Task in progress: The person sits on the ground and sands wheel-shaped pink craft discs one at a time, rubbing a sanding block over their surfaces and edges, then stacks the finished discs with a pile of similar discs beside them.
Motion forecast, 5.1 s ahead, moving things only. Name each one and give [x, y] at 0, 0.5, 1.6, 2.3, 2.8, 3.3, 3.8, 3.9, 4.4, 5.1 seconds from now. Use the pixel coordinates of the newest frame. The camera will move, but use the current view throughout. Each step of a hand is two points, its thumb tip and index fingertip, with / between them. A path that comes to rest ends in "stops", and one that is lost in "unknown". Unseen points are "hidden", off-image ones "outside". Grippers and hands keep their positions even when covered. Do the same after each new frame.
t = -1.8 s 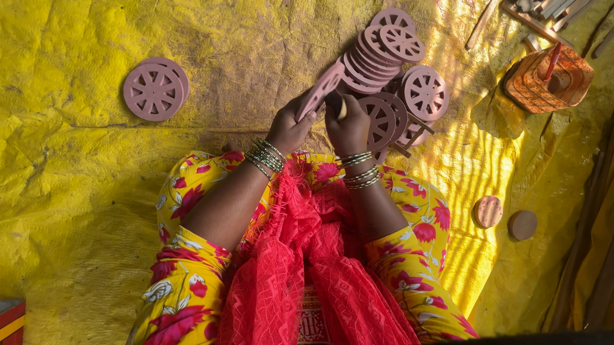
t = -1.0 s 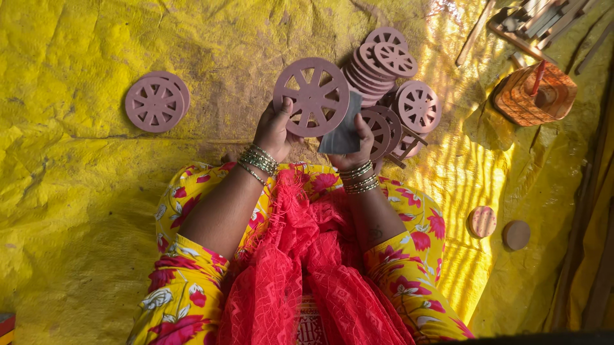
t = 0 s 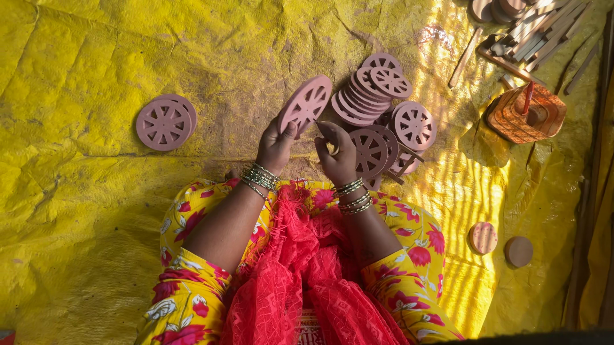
pink spoked wheel disc: [305, 107] [309, 110] [308, 118] [294, 113] [302, 128] [308, 140] [312, 138] [306, 126] [317, 136] [319, 136]
dark folded sandpaper: [327, 134] [313, 143] [334, 138] [315, 149] [312, 155] [304, 165] [337, 141] [346, 131] [352, 129] [346, 128]
left hand: [294, 123]/[298, 114] [293, 123]/[299, 108] [295, 145]/[298, 120] [285, 129]/[285, 120] [285, 125]/[296, 119] [295, 123]/[304, 125] [295, 125]/[303, 115] [298, 128]/[304, 112] [305, 131]/[310, 120] [317, 144]/[320, 129]
right hand: [318, 139]/[324, 122] [306, 154]/[317, 122] [329, 134]/[330, 132] [309, 146]/[309, 141] [310, 158]/[305, 148] [303, 163]/[300, 151] [327, 142]/[326, 137] [335, 132]/[334, 131] [337, 133]/[339, 120] [334, 133]/[337, 133]

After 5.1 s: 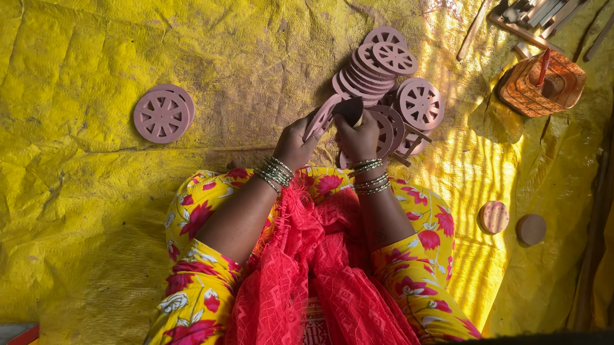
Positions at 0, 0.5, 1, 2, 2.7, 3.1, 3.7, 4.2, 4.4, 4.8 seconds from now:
pink spoked wheel disc: [321, 120] [320, 121] [312, 127] [310, 114] [298, 112] [296, 112] [285, 119] [291, 118] [289, 119] [304, 124]
dark folded sandpaper: [349, 110] [341, 117] [334, 119] [337, 119] [320, 131] [320, 131] [323, 135] [314, 137] [334, 120] [325, 123]
left hand: [320, 129]/[322, 113] [318, 130]/[321, 113] [312, 128]/[313, 116] [305, 118]/[306, 105] [293, 110]/[293, 105] [291, 109]/[291, 104] [278, 110]/[282, 103] [289, 115]/[290, 109] [287, 114]/[288, 110] [303, 124]/[304, 118]
right hand: [337, 116]/[341, 115] [333, 118]/[341, 110] [330, 117]/[336, 112] [330, 118]/[332, 111] [324, 132]/[320, 122] [323, 132]/[321, 125] [319, 134]/[319, 130] [318, 137]/[316, 136] [334, 121]/[332, 109] [310, 140]/[322, 105]

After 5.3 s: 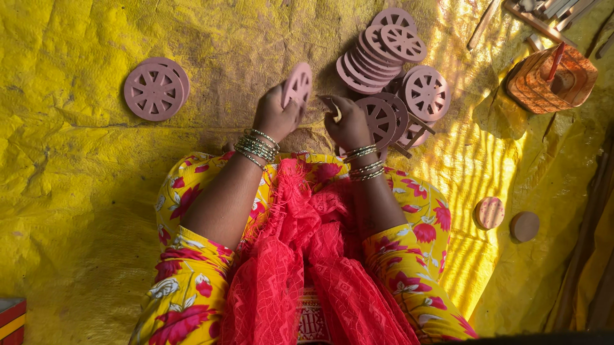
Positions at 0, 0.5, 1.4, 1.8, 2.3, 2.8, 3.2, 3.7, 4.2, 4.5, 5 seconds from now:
pink spoked wheel disc: [296, 91] [298, 89] [291, 85] [305, 94] [316, 99] [308, 99] [320, 96] [314, 99] [325, 101] [325, 108] [318, 120]
dark folded sandpaper: [330, 106] [310, 123] [326, 118] [307, 133] [326, 125] [327, 128] [314, 129] [347, 108] [332, 121] [343, 116] [349, 107]
left hand: [291, 100]/[294, 85] [298, 96]/[296, 83] [287, 90]/[285, 80] [302, 91]/[312, 77] [313, 98]/[320, 82] [294, 87]/[311, 78] [311, 103]/[324, 83] [297, 89]/[318, 84] [317, 100]/[333, 87] [322, 101]/[330, 84] [310, 98]/[309, 85]
right hand: [329, 114]/[323, 96] [305, 120]/[314, 122] [321, 119]/[325, 116] [307, 134]/[301, 119] [313, 121]/[309, 113] [309, 125]/[305, 121] [320, 132]/[312, 113] [337, 106]/[334, 95] [333, 129]/[330, 104] [332, 109]/[336, 107] [344, 104]/[344, 100]

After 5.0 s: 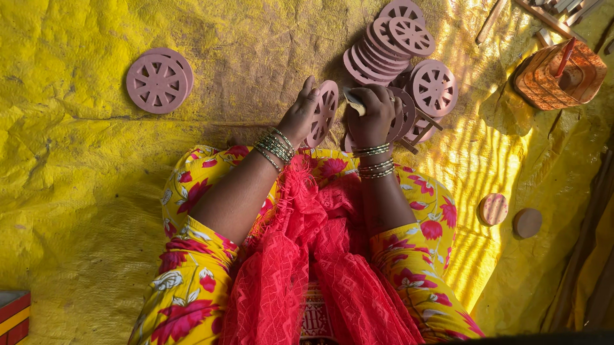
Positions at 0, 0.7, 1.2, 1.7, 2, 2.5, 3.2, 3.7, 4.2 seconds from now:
pink spoked wheel disc: [321, 114] [325, 100] [315, 97] [325, 127] [306, 113] [322, 117] [326, 133] [340, 112] [334, 125]
dark folded sandpaper: [354, 102] [354, 100] [340, 102] [348, 101] [353, 100] [361, 98] [344, 96] [355, 91] hidden
left hand: [314, 92]/[313, 78] [325, 96]/[327, 85] [304, 76]/[292, 60] [325, 108]/[343, 93] [298, 90]/[321, 78] [304, 108]/[331, 100] [327, 138]/[344, 119] [330, 120]/[335, 111] [339, 135]/[337, 130]
right hand: [349, 98]/[350, 94] [351, 92]/[346, 90] [339, 101]/[319, 90] [342, 104]/[351, 79] [310, 127]/[316, 89] [379, 77]/[376, 68] [351, 87]/[341, 99] [372, 71]/[355, 90] [331, 115]/[337, 117]

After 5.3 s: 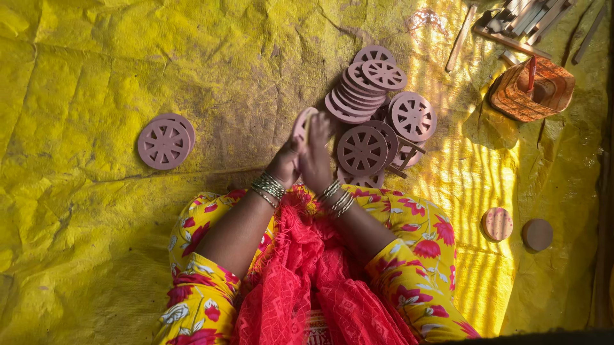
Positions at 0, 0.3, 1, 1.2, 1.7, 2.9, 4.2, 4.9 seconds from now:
pink spoked wheel disc: [302, 137] [303, 136] [292, 127] [295, 128] [312, 146] [315, 157] [322, 143] [308, 146]
dark folded sandpaper: hidden [312, 118] [308, 142] [322, 130] [343, 140] [337, 141] [341, 137] [332, 137]
left hand: [292, 141]/[307, 123] [287, 136]/[308, 124] [283, 126]/[293, 109] [291, 134]/[296, 106] [306, 143]/[317, 125] [305, 137]/[327, 137] [320, 150]/[325, 128] [302, 137]/[310, 119]
right hand: [300, 140]/[311, 113] [301, 153]/[307, 119] [301, 162]/[310, 122] [319, 149]/[328, 114] [335, 151]/[343, 139] [331, 141]/[338, 132] [330, 143]/[335, 135] [323, 149]/[335, 130]

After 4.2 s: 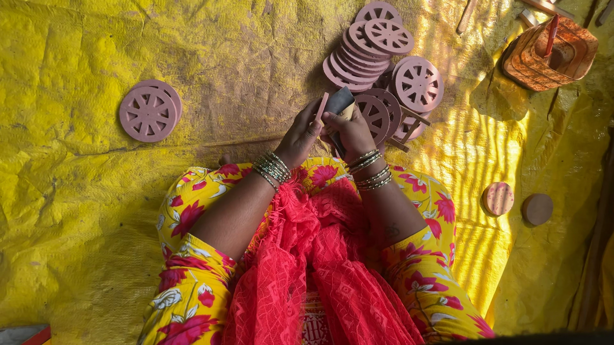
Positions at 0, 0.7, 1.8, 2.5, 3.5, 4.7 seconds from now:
pink spoked wheel disc: [319, 113] [304, 116] [294, 106] [296, 98] [293, 99] [303, 114]
dark folded sandpaper: [340, 107] [330, 107] [305, 126] [318, 118] [326, 108] [321, 111]
left hand: [317, 121]/[323, 97] [298, 107]/[307, 87] [261, 92]/[289, 88] [292, 108]/[289, 77] [267, 90]/[289, 79] [284, 93]/[306, 91]
right hand: [328, 114]/[333, 105] [321, 120]/[333, 99] [303, 134]/[310, 118] [306, 133]/[318, 115] [320, 122]/[328, 103] [318, 120]/[324, 104]

